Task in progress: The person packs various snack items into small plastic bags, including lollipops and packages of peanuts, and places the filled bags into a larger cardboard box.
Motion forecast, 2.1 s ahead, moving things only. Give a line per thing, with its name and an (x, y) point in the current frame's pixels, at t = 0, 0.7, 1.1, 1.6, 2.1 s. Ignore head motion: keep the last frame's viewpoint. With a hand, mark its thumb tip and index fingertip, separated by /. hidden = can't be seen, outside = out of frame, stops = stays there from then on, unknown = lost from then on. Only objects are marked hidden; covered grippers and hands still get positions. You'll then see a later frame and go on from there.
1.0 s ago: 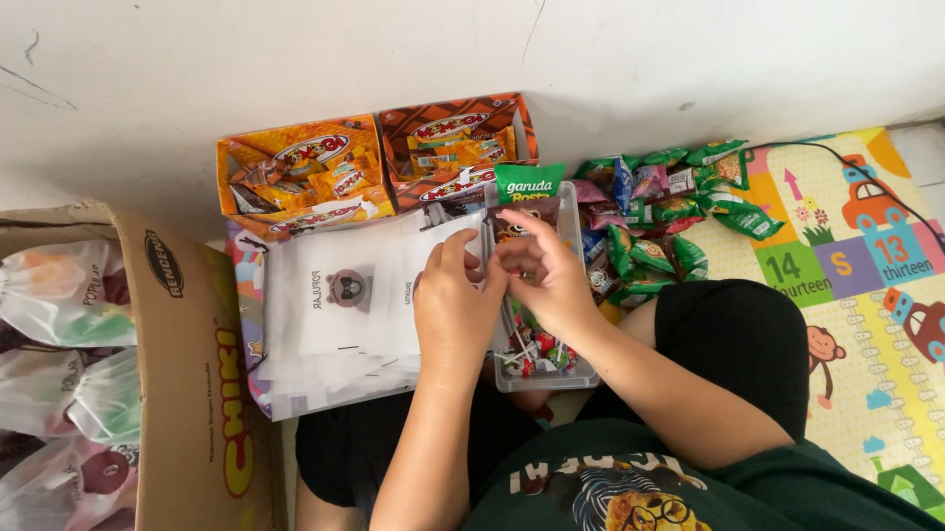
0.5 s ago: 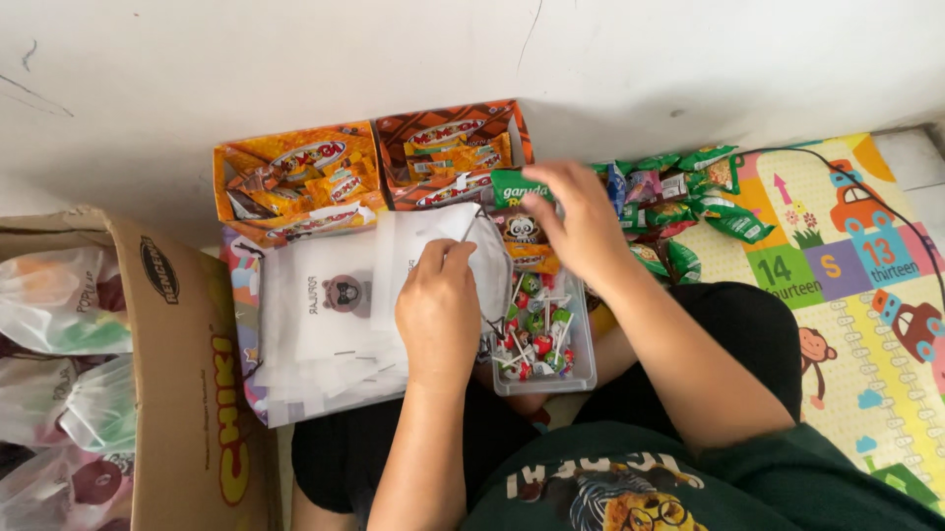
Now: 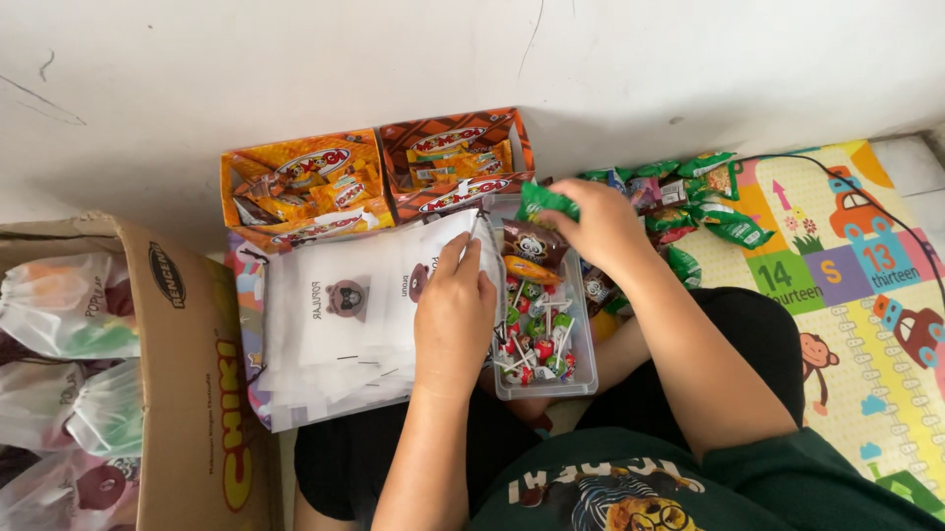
green Garuda peanut packet: (549, 205) (542, 247) (508, 254) (477, 252) (504, 264)
frosted plastic bag with bear print: (431, 271) (440, 265) (447, 272) (472, 267) (510, 277)
left hand: (476, 280)/(473, 246) (481, 275)/(477, 228) (505, 283)/(510, 236) (548, 300)/(570, 258) (429, 257)/(420, 220)
right hand: (543, 212)/(549, 190) (569, 237)/(567, 223) (532, 256)/(522, 229) (530, 276)/(512, 269) (558, 262)/(539, 244)

